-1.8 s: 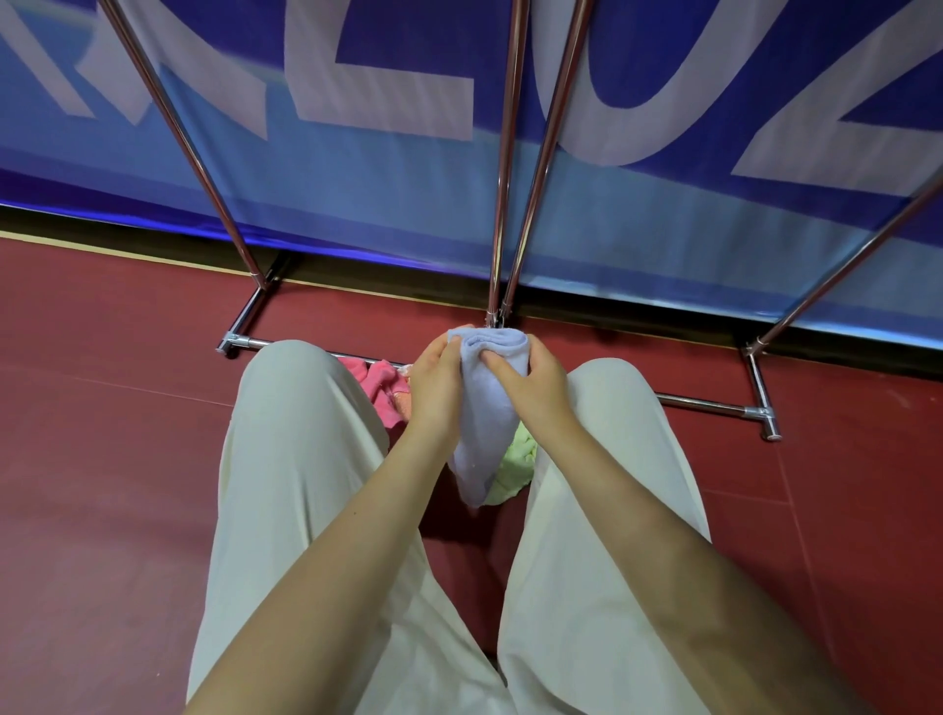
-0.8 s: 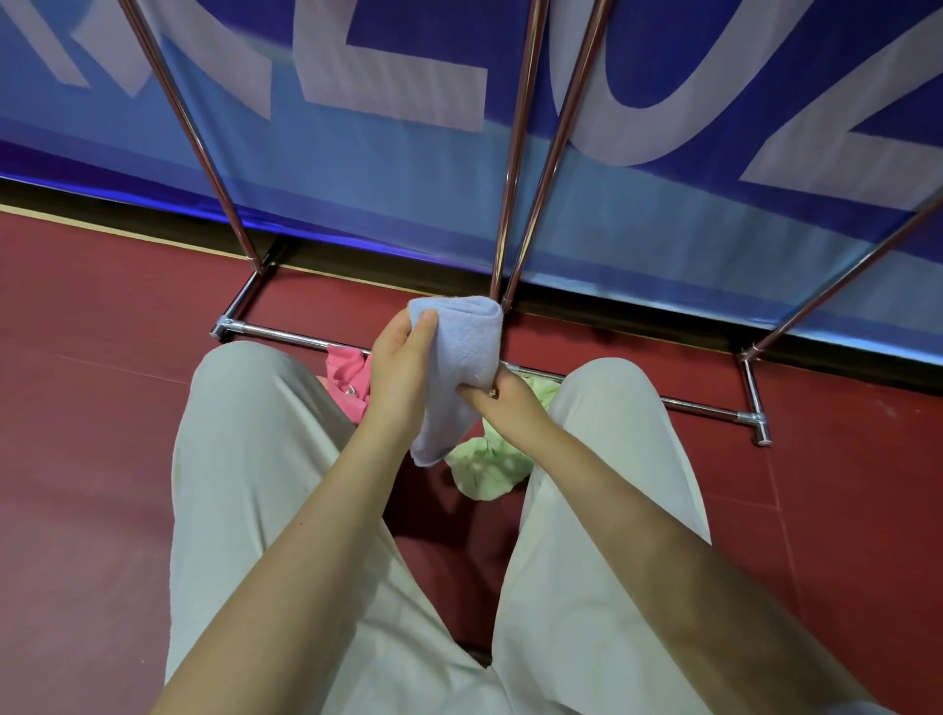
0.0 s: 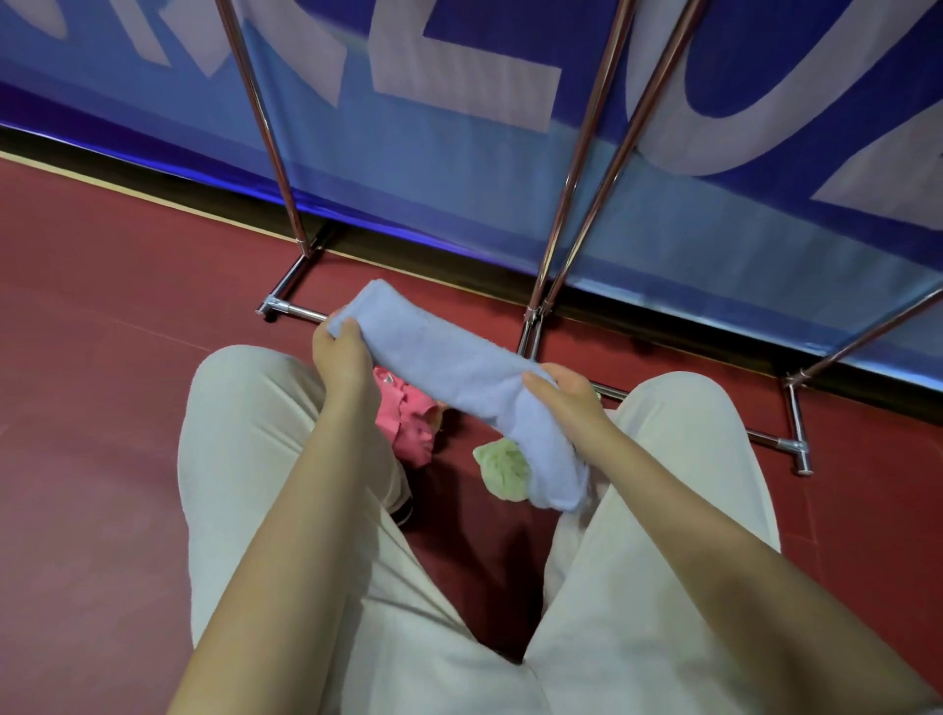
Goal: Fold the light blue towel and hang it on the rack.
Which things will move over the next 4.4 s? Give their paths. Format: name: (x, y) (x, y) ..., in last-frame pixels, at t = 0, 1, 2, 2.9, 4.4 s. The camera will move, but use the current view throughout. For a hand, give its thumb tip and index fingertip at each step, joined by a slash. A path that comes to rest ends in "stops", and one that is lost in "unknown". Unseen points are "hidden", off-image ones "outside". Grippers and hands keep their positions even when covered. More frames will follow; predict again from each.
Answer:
light blue towel: (460, 374) (562, 420) (523, 385) (543, 388) (755, 224)
left hand: (359, 330)/(367, 308) (527, 392)/(531, 393) (478, 324)/(491, 332) (501, 338)/(517, 335) (787, 140)/(759, 164)
right hand: (523, 373)/(519, 381) (549, 368)/(541, 372) (593, 385)/(591, 401) (626, 362)/(620, 363) (817, 201)/(807, 205)

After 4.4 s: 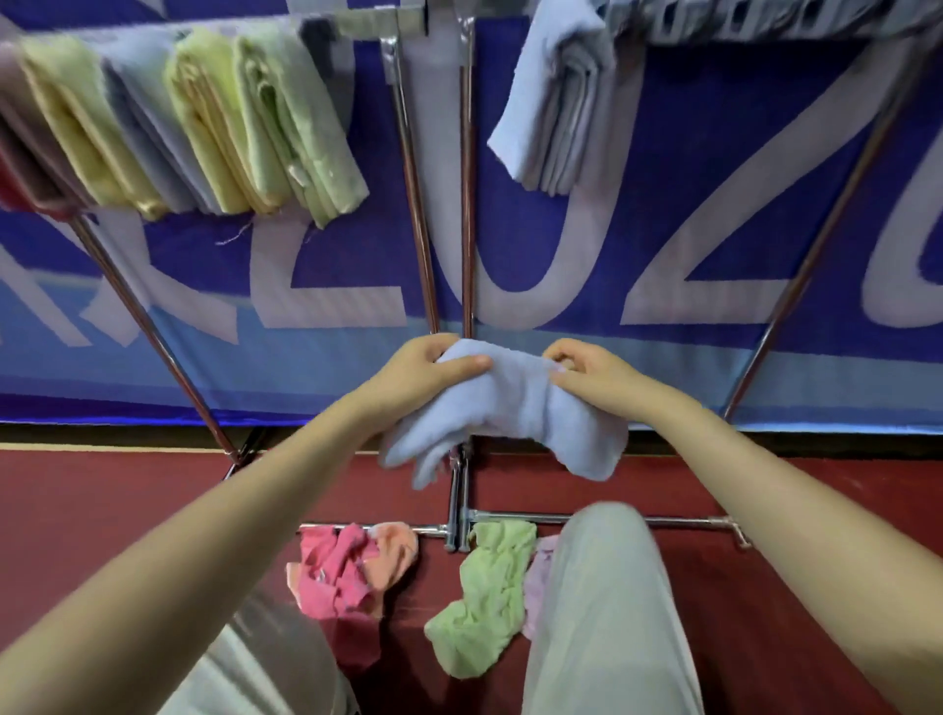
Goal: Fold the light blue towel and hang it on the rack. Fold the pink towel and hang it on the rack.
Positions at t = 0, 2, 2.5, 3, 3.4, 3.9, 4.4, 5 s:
light blue towel: (508, 401) (640, 78) (632, 118) stops
pink towel: (336, 587) (336, 587) (336, 587) (336, 587) (336, 587) (336, 587) (336, 587) (326, 509)
right hand: (551, 370)/(543, 376) outside outside (592, 100)/(574, 117) (452, 374)/(444, 385) (461, 553)/(450, 558) (398, 587)/(396, 595) (388, 539)/(388, 542)

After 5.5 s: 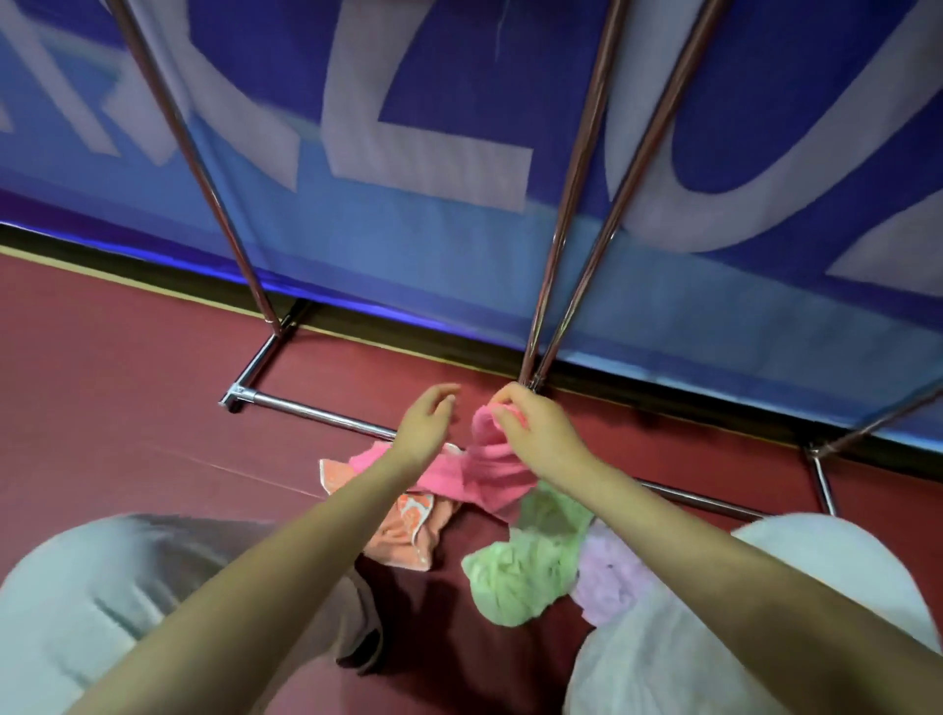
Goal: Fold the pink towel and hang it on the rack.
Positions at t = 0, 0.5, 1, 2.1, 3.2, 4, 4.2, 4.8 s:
pink towel: (474, 469) (541, 566) (522, 571) (476, 567) (463, 586) (468, 596) (468, 589) (415, 548)
left hand: (449, 399)/(463, 389) (538, 500)/(562, 485) (531, 482)/(554, 490) (464, 455)/(469, 484) (386, 483)/(393, 472) (458, 536)/(464, 536) (448, 519)/(460, 524) (251, 448)/(251, 480)
right hand: (496, 408)/(491, 415) (543, 469)/(529, 485) (566, 493)/(566, 500) (531, 491)/(523, 507) (492, 508)/(482, 520) (484, 528)/(512, 572) (472, 546)/(510, 572) (525, 535)/(549, 570)

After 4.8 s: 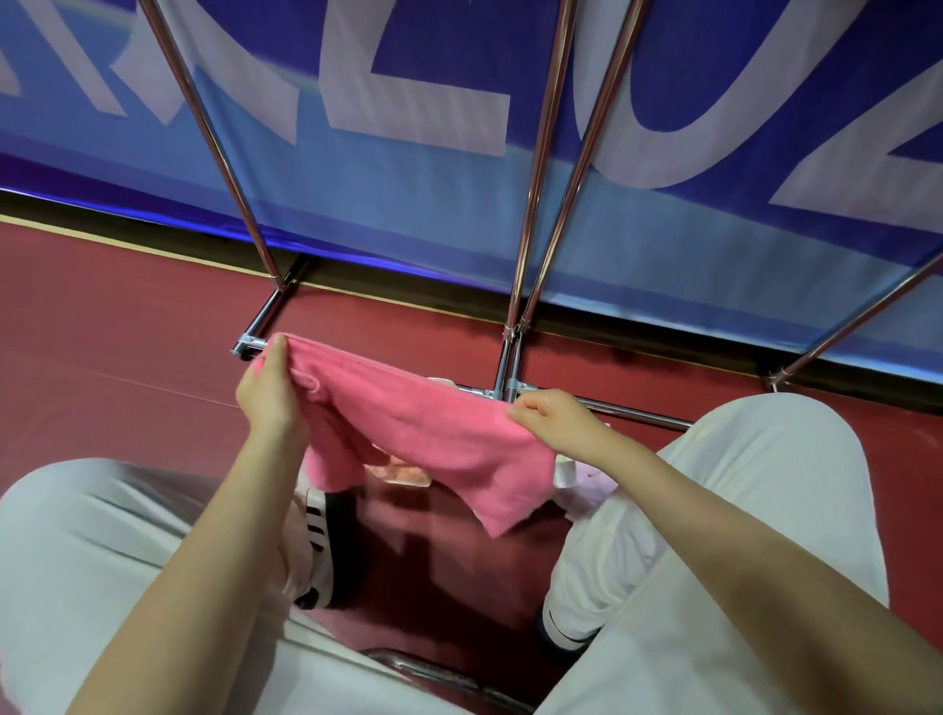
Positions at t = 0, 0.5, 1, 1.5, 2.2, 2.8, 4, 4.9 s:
pink towel: (420, 427) (443, 417) (450, 461) (435, 405) (430, 485) (450, 409) (473, 385) (475, 422)
left hand: (284, 338)/(287, 360) (384, 354)/(394, 373) (429, 364)/(441, 369) (352, 351)/(351, 386) (421, 378)/(436, 394) (407, 403)/(403, 410) (360, 342)/(392, 342) (437, 367)/(458, 362)
right hand: (509, 409)/(527, 427) (592, 338)/(585, 369) (465, 381)/(472, 395) (524, 369)/(521, 382) (443, 419)/(445, 429) (516, 352)/(510, 364) (573, 345)/(561, 352) (505, 342)/(501, 365)

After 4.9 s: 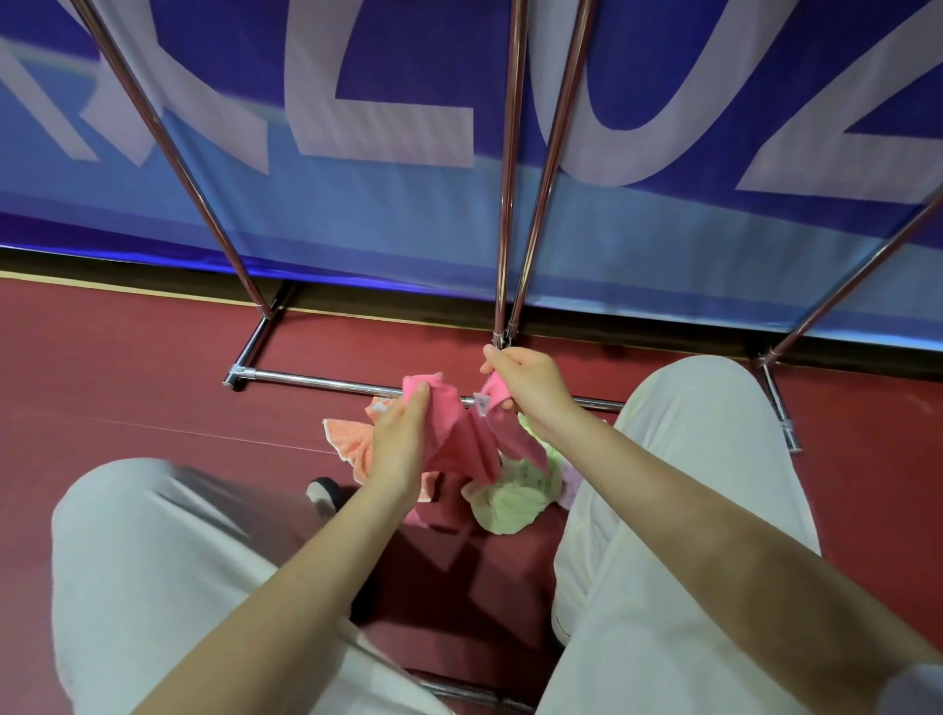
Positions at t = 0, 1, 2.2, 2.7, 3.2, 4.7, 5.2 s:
pink towel: (464, 432) (466, 443) (473, 436) (464, 445) (435, 444) (369, 422) (366, 413)
left hand: (421, 381)/(443, 374) (437, 375)/(463, 373) (445, 355)/(468, 349) (447, 375)/(462, 363) (398, 376)/(416, 367) (252, 341)/(271, 325) (250, 340)/(267, 324)
right hand: (487, 350)/(485, 373) (444, 394)/(446, 377) (460, 347)/(466, 352) (454, 364)/(462, 371) (445, 412)/(451, 421) (500, 446)/(507, 439) (515, 426)/(524, 423)

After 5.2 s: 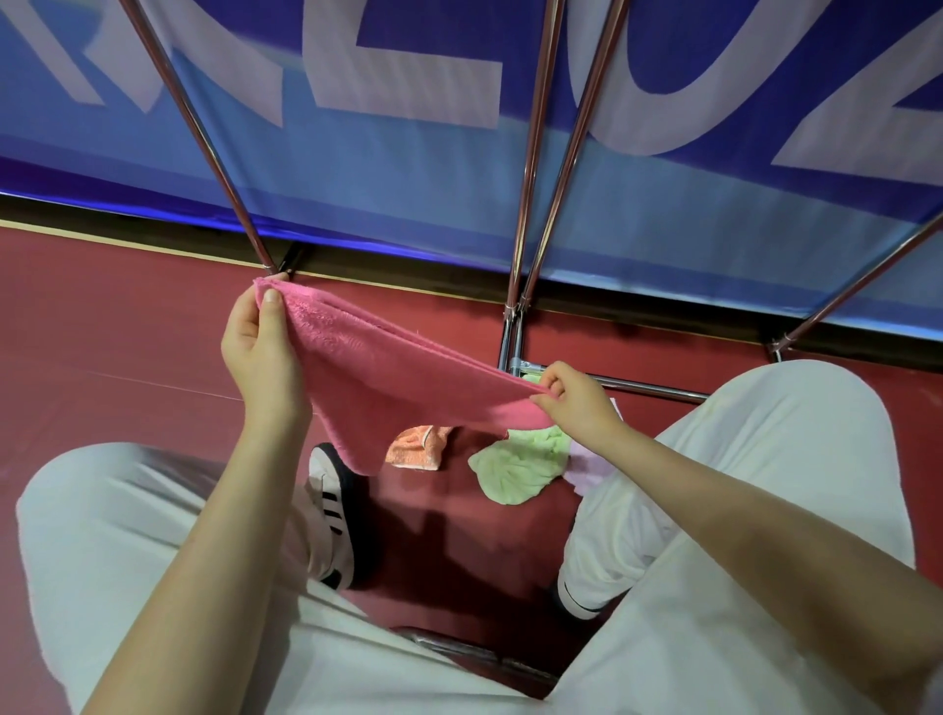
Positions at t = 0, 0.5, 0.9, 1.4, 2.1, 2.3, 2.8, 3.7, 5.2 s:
pink towel: (386, 376) (453, 382) (468, 377) (470, 386) (474, 387) (478, 383) (477, 395) (466, 406) (431, 391)
left hand: (272, 295)/(289, 278) (285, 326)/(290, 327) (314, 327)/(334, 332) (380, 330)/(387, 327) (454, 304)/(476, 293) (462, 304)/(479, 299) (458, 309)/(478, 303) (449, 303)/(474, 318) (363, 311)/(390, 318)
right hand: (532, 397)/(542, 394) (579, 308)/(581, 306) (603, 297)/(605, 318) (532, 319)/(532, 317) (472, 303)/(451, 303) (471, 305)/(458, 293) (471, 301)/(470, 301) (473, 312)/(475, 318) (489, 341)/(487, 342)

